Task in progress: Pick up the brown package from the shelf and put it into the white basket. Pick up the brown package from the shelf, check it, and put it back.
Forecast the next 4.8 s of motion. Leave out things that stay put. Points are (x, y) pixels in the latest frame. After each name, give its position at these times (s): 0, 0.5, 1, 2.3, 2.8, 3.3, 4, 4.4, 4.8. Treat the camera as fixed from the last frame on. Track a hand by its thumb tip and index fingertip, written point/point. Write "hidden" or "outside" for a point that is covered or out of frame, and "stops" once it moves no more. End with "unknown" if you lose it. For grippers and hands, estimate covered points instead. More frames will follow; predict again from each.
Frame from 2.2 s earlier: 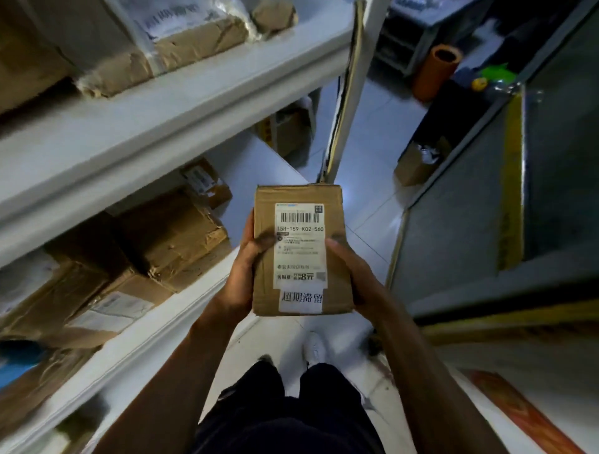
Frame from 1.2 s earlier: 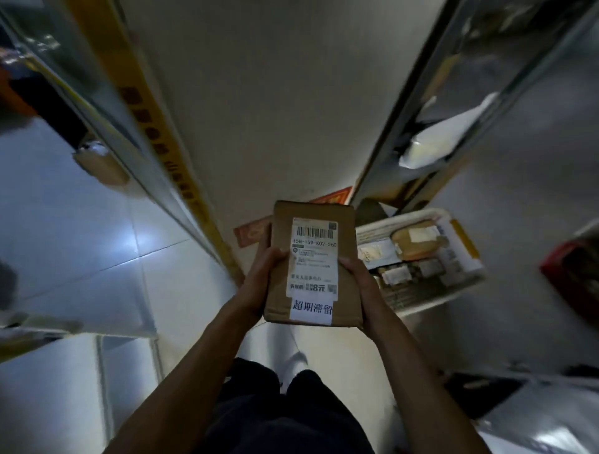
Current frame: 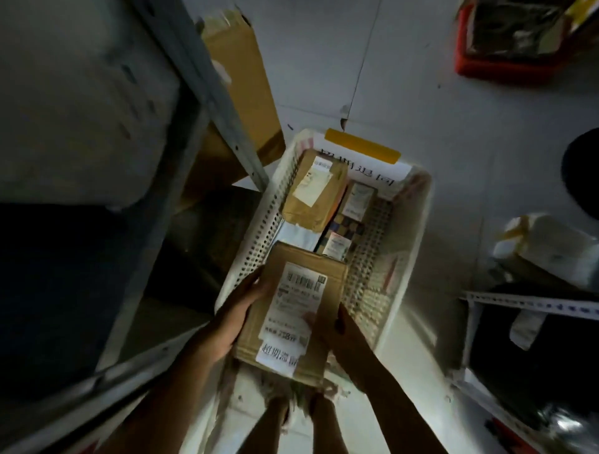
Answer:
flat brown package with barcode label: (291, 313) (282, 254) (267, 247) hidden hidden hidden hidden hidden hidden
left hand: (276, 279)/(280, 278) (269, 271)/(274, 271) (243, 292)/(253, 287) unknown
right hand: (304, 319)/(312, 301) (291, 257)/(308, 243) (303, 301)/(300, 293) unknown

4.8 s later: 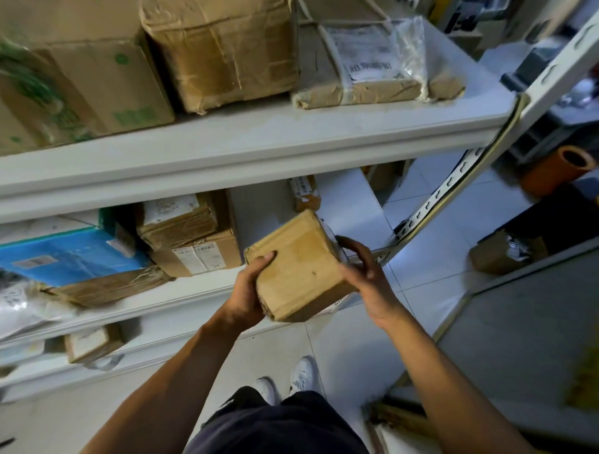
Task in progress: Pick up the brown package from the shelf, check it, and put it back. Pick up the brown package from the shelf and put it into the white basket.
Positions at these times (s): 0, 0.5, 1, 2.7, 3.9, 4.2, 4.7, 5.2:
brown box with handwritten label: (301, 267) (296, 280) (290, 282) (306, 285) (348, 212) (353, 211) (349, 206) (349, 206)
left hand: (279, 253)/(293, 255) (296, 299)/(296, 303) (254, 270)/(282, 273) (268, 241)/(284, 254) (338, 220)/(328, 187) (345, 233)/(315, 194) (298, 245)/(291, 228) (213, 293)/(218, 281)
right hand: (337, 262)/(339, 238) (333, 253)/(304, 253) (336, 261)/(318, 253) (343, 249)/(303, 271) (366, 198)/(364, 212) (364, 198)/(365, 203) (276, 203)/(291, 177) (141, 242)/(176, 184)

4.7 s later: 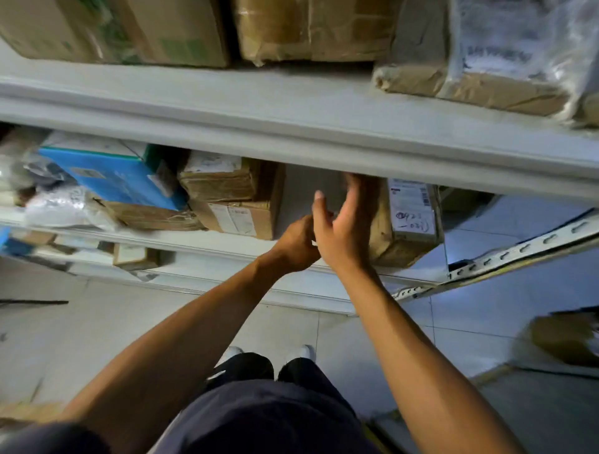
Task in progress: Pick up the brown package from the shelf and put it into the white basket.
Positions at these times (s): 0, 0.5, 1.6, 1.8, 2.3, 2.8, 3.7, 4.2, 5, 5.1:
small taped brown box with blue-edged label: (220, 175) (218, 165) (275, 264) (274, 252) (275, 250) (314, 227) (313, 206) stops
brown box with X-marked label: (240, 212) (240, 212) (240, 212) (240, 212) (240, 212) (240, 212) (234, 189) (238, 233) (209, 337) (216, 338)
left hand: (328, 243)/(329, 223) (227, 260)/(235, 250) (228, 255)/(244, 232) (220, 206)/(239, 244) (234, 197)/(231, 239) (263, 186)/(265, 194) (251, 231)/(242, 201) (146, 216)/(187, 235) (208, 257)/(214, 278) (234, 272)/(234, 279)
right hand: (317, 192)/(344, 169) (174, 187)/(223, 139) (301, 292)/(243, 276) (317, 277)/(292, 260) (296, 271)/(308, 257) (337, 233)/(364, 224) (260, 198)/(285, 184) (296, 191)/(301, 198) (265, 289)/(250, 322) (274, 301)/(247, 325)

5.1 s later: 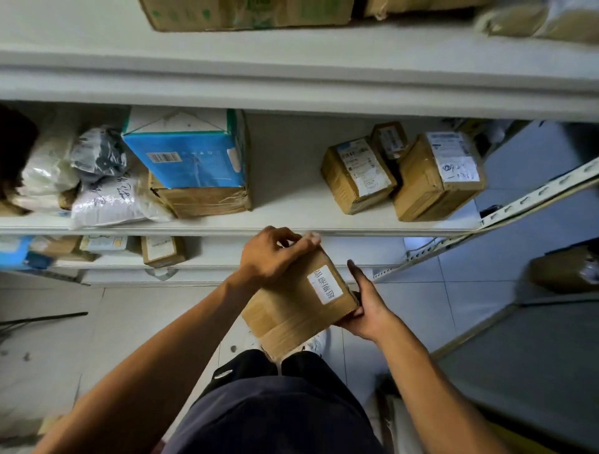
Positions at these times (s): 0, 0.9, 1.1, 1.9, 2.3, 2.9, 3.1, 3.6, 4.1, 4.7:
brown box with X-marked label: (299, 301) (322, 273) (311, 287) outside outside outside outside outside outside outside
left hand: (317, 235)/(304, 246) (382, 278)/(377, 268) (381, 314)/(382, 303) outside outside outside outside outside outside outside
right hand: (343, 261)/(319, 288) (343, 293)/(289, 306) (339, 317)/(290, 311) outside outside outside outside outside outside outside

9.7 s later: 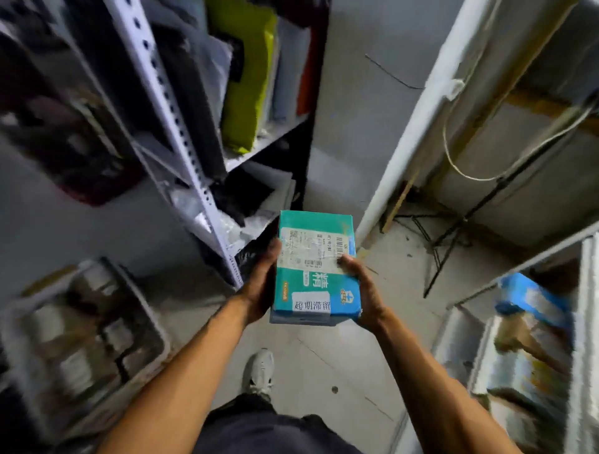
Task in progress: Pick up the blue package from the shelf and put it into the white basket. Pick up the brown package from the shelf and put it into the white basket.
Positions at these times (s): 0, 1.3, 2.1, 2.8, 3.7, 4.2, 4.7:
blue and teal box: (315, 268) (45, 340) (87, 331) (116, 311) (29, 310) hidden hidden
left hand: (294, 245)/(307, 249) outside (40, 330)/(53, 331) (97, 328)/(97, 326) outside outside outside
right hand: (333, 266)/(321, 261) outside/(12, 328) (63, 322)/(73, 322) (116, 328)/(115, 318) outside outside outside

